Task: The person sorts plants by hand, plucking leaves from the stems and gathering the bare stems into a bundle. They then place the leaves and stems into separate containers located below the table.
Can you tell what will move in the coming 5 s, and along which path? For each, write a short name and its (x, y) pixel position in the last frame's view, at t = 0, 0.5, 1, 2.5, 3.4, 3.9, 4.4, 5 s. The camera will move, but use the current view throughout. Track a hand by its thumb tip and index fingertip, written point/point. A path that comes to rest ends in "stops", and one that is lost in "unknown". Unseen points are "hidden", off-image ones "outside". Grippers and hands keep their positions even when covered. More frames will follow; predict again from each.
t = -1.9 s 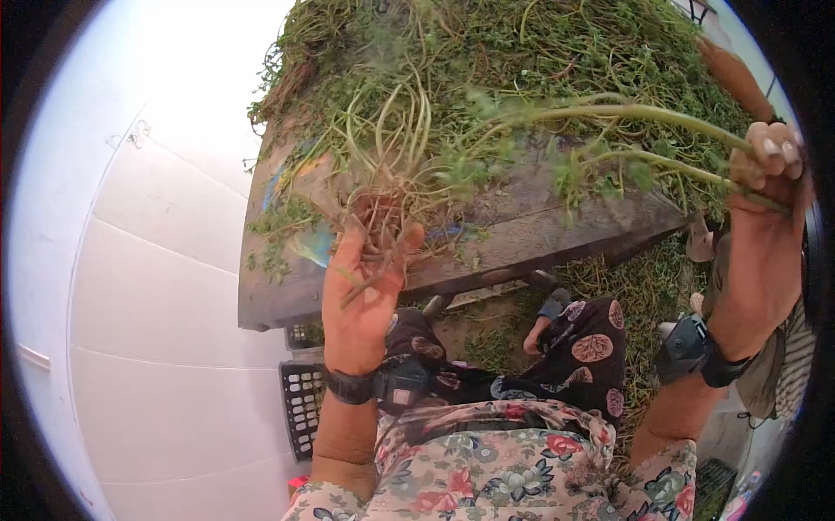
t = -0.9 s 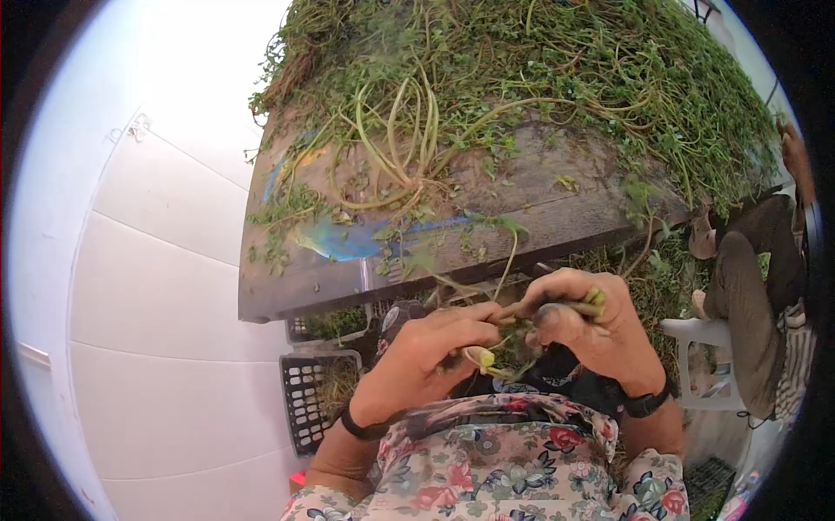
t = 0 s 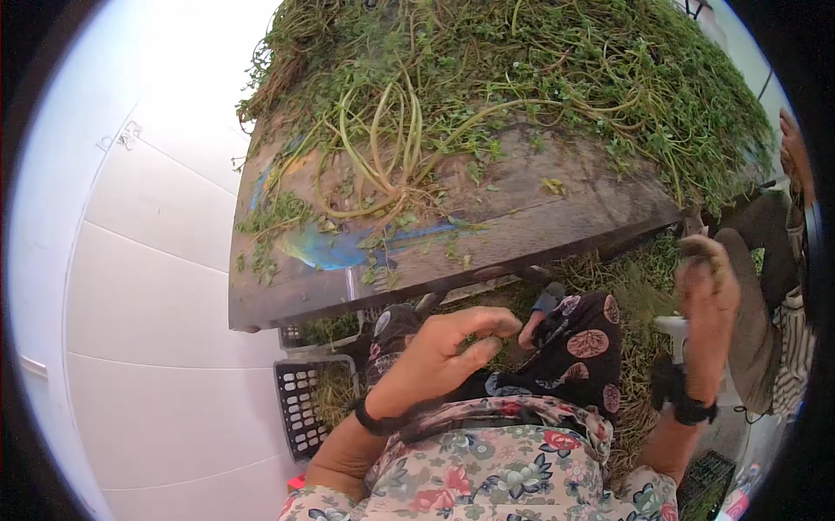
small bunch of long green stems: (678, 276) (535, 324) (577, 277) (563, 300) (591, 295) (576, 300) (595, 291) (593, 284)
left hand: (493, 346)/(513, 323) (518, 348)/(518, 348) (470, 334)/(478, 315) (504, 325)/(509, 319) (509, 327)/(525, 324) (530, 329)/(540, 329) (518, 331)/(530, 331) (514, 338)/(522, 324)
right hand: (694, 265)/(684, 247) (535, 272)/(514, 273) (628, 233)/(606, 237) (579, 278)/(562, 278) (630, 252)/(606, 258) (591, 270)/(567, 274) (641, 242)/(619, 246) (631, 241)/(610, 246)

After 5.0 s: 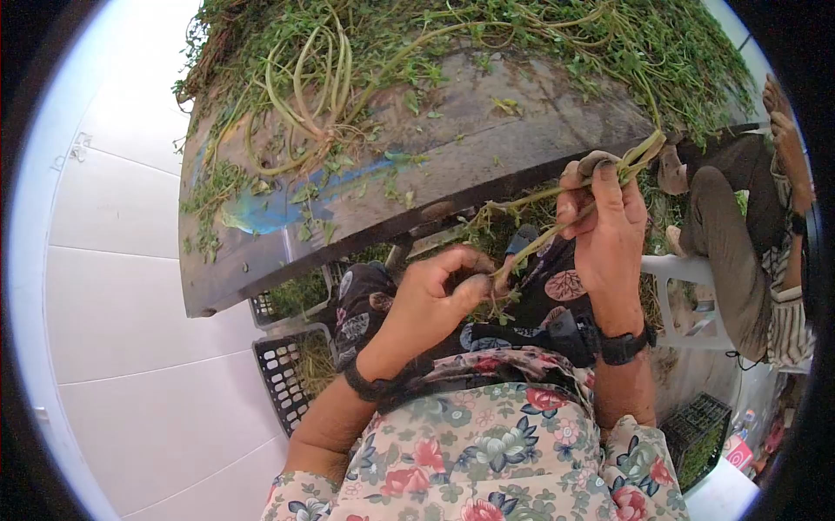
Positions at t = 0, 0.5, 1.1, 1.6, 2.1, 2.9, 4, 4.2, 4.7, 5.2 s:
small bunch of long green stems: (568, 215) (580, 212) (561, 219) (560, 226) (555, 227) (598, 213) (574, 220) (583, 233) (594, 212) (592, 240)
handful of plucked leaves: hidden hidden hidden hidden hidden hidden hidden (451, 285) (435, 304) hidden
left hand: (480, 285)/(488, 268) (450, 268)/(461, 265) (506, 294)/(520, 295) (497, 312)/(507, 308) (493, 303)/(500, 308) (453, 275)/(458, 272) (467, 287)/(470, 276) (451, 285)/(453, 267) (444, 272)/(452, 286) (431, 257)/(445, 264)
right hand: (609, 162)/(583, 170) (634, 158)/(609, 162) (612, 166)/(585, 170) (618, 166)/(591, 169) (613, 161)/(585, 166) (670, 167)/(641, 162) (637, 169)/(610, 165) (679, 185)/(649, 170) (673, 164)/(646, 155) (658, 169)/(637, 164)

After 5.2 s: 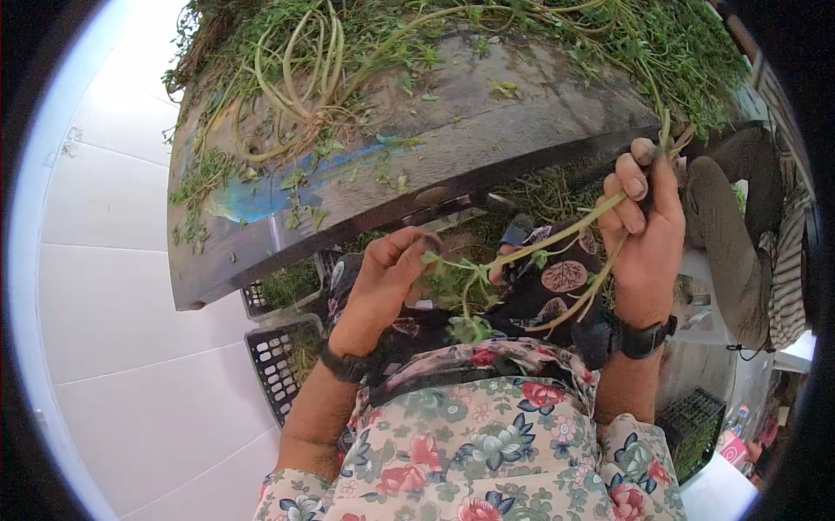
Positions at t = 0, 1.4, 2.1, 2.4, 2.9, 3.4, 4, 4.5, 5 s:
small bunch of long green stems: (594, 228) (593, 222) (578, 234) (596, 224) (563, 228) (562, 229) (591, 225) (578, 222) (582, 223)
handful of plucked leaves: hidden (420, 279) (440, 275) (449, 273) (464, 269) (441, 274) (418, 279) (459, 295) (451, 310)
left hand: (424, 245)/(439, 252) (424, 252)/(437, 253) (473, 259)/(480, 262) (432, 243)/(438, 247) (488, 267)/(490, 234) (478, 269)/(487, 263) (421, 257)/(438, 254) (474, 281)/(498, 275) (470, 293)/(481, 299)
right hand: (663, 157)/(641, 151) (649, 150)/(630, 152) (614, 154)/(589, 170) (642, 154)/(615, 163) (610, 156)/(583, 168) (615, 159)/(584, 169) (665, 154)/(641, 153) (651, 152)/(633, 151) (659, 152)/(641, 148)

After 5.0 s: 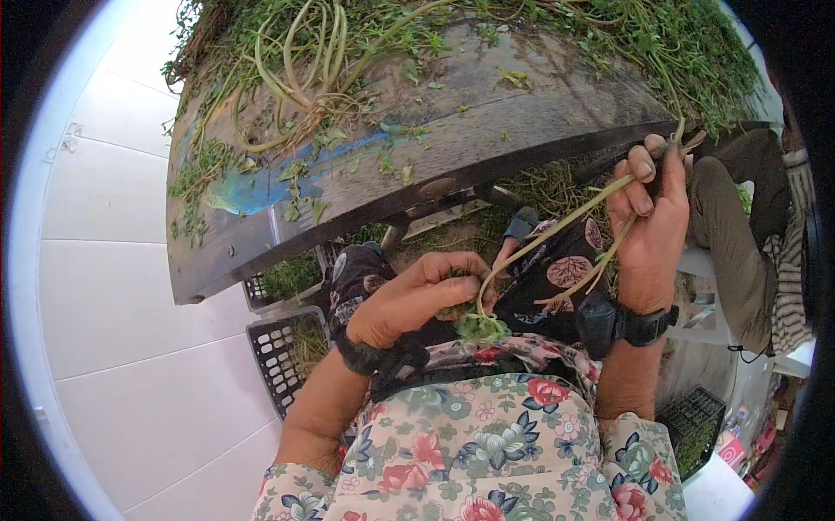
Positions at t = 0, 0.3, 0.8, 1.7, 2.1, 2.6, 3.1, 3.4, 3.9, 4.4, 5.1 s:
small bunch of long green stems: (594, 219) (598, 221) (617, 217) (590, 227) (564, 214) (493, 230) (441, 252) (319, 314) hidden hidden hidden
rooted plant with pale curved stems: (305, 81) (305, 81) (305, 81) (305, 81) (305, 81) (305, 81) (305, 81) (305, 81) (305, 81) (297, 69) (291, 70)
handful of plucked leaves: (457, 306) (457, 300) (440, 282) hidden hidden hidden hidden hidden hidden hidden hidden
left hand: (477, 288)/(487, 294) (463, 264)/(471, 264) (442, 245)/(452, 243) (235, 286)/(239, 278) (288, 291)/(292, 282) (460, 303)/(463, 253) (393, 303)/(397, 317) (294, 350)/(300, 340) (261, 340)/(276, 332) (308, 158)/(300, 103) (306, 144)/(308, 118)
right hand: (673, 149)/(654, 143) (686, 157)/(663, 154) (692, 153)/(670, 147) (661, 155)/(641, 149) (587, 186)/(572, 174) (485, 210)/(471, 216) (637, 141)/(604, 154) (610, 153)/(590, 157) (475, 44)/(457, 34) (379, 77)/(356, 63) (325, 56)/(337, 54)

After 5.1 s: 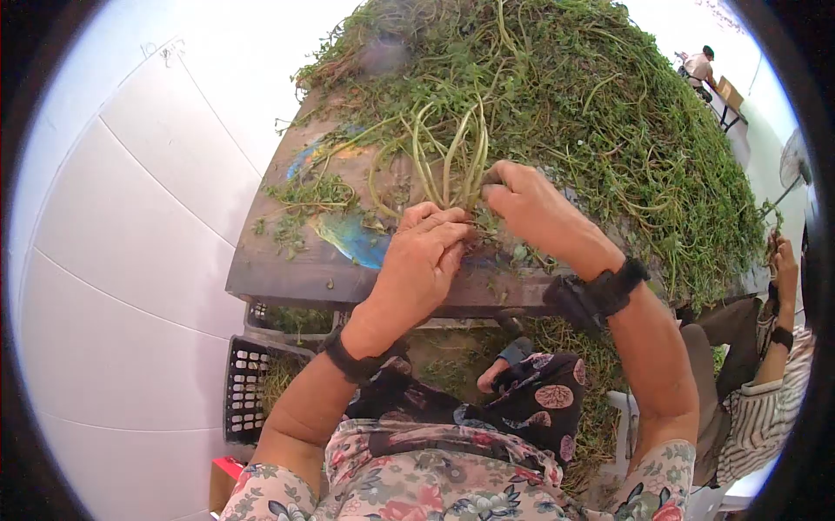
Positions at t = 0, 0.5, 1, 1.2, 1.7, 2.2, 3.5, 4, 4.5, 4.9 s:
rooted plant with pale curved stems: (444, 172) (446, 179) (437, 178) (441, 182) (432, 175) (418, 171) (431, 177) (423, 165) stops
thick bunch of leafy stems: hidden hidden hidden hidden (586, 208) (490, 180) (481, 128) (507, 164) (462, 201) (527, 119)
left hand: (455, 247)/(465, 230) (458, 241)/(453, 222) (457, 239)/(454, 224) (453, 239)/(448, 225) (454, 233)/(448, 224) (454, 235)/(450, 197) (469, 227)/(464, 229) (447, 204)/(455, 217) stops
right hand: (491, 192)/(494, 191) (510, 177)/(504, 167) (485, 195)/(485, 190) (502, 135)/(502, 134) (498, 199)/(500, 193) (490, 194)/(491, 196) (481, 138)/(489, 147) (499, 170)/(493, 159) (479, 198)/(481, 194) (511, 130)/(515, 127)

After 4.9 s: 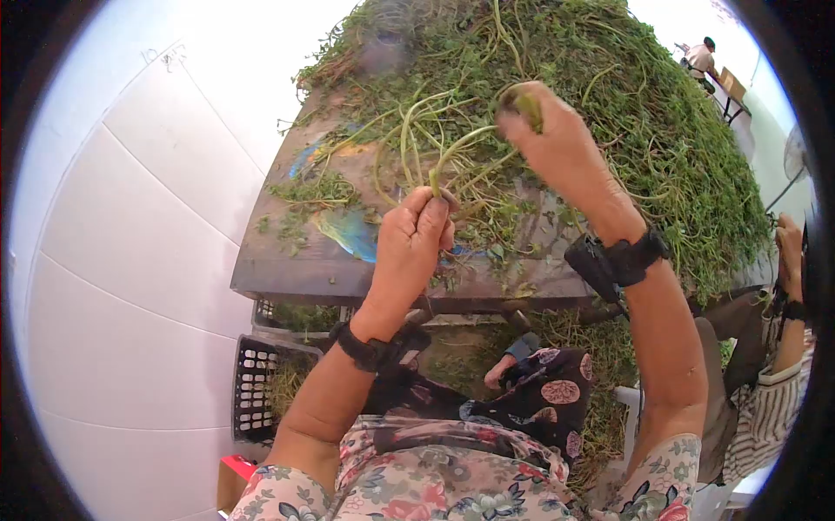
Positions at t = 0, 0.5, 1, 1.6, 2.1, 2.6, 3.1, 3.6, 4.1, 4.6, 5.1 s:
rooted plant with pale curved stems: (420, 163) (423, 166) (420, 165) (421, 168) (399, 160) (406, 151) (395, 143) stops
thick bunch of leafy stems: (522, 109) (467, 169) (454, 161) (458, 172) (596, 89) (661, 175) (694, 323) (587, 372) (555, 358) (553, 360) (543, 370)
left hand: (444, 199)/(453, 212) (448, 201)/(455, 215) (452, 206)/(454, 219) (451, 204)/(457, 219) (447, 203)/(451, 186) (444, 200)/(444, 185) (422, 196)/(415, 169) (504, 361)/(516, 350) (536, 384)/(533, 377) (511, 345)/(517, 328) (517, 348)/(529, 343)
right hand: (506, 121)/(510, 118) (475, 177)/(481, 171) (459, 162)/(448, 145) (461, 176)/(467, 172) (681, 60)/(677, 42) (746, 91)/(756, 110) unknown

